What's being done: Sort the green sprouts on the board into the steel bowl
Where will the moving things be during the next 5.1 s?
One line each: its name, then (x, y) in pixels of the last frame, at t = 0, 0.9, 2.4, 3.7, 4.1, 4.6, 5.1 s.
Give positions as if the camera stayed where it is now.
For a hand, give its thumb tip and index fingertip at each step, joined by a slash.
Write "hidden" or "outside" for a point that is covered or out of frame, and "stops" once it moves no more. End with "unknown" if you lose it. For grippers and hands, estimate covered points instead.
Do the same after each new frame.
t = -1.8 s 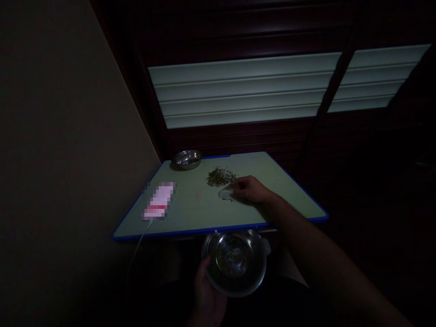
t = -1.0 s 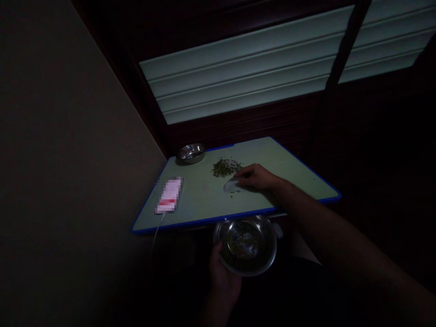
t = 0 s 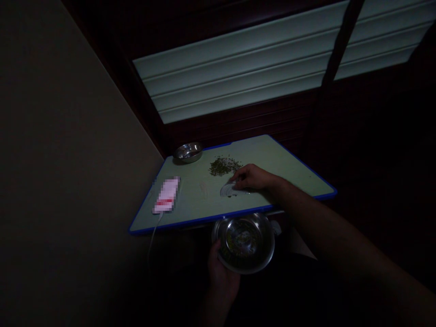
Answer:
clear plastic scraper: (229, 189) (231, 196) (233, 204) (230, 178) (240, 164) (248, 166) (246, 170)
right hand: (234, 189)/(230, 183) (235, 196)/(231, 190) (238, 203)/(232, 197) (237, 178)/(240, 177) (247, 166)/(245, 167) (253, 165)/(252, 166) (250, 170)/(249, 172)

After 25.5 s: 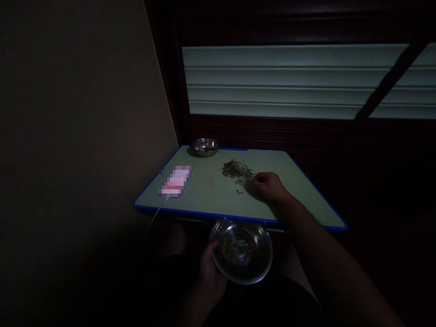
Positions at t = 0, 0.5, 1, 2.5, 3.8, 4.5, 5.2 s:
clear plastic scraper: (246, 183) (245, 180) (241, 181) (237, 182) (233, 179) (232, 183) (231, 187)
right hand: (252, 182)/(253, 186) (249, 181)/(248, 184) (246, 181)/(244, 181) (245, 182)/(243, 184) (241, 181)/(237, 176) (241, 181)/(235, 179) (241, 184)/(236, 184)

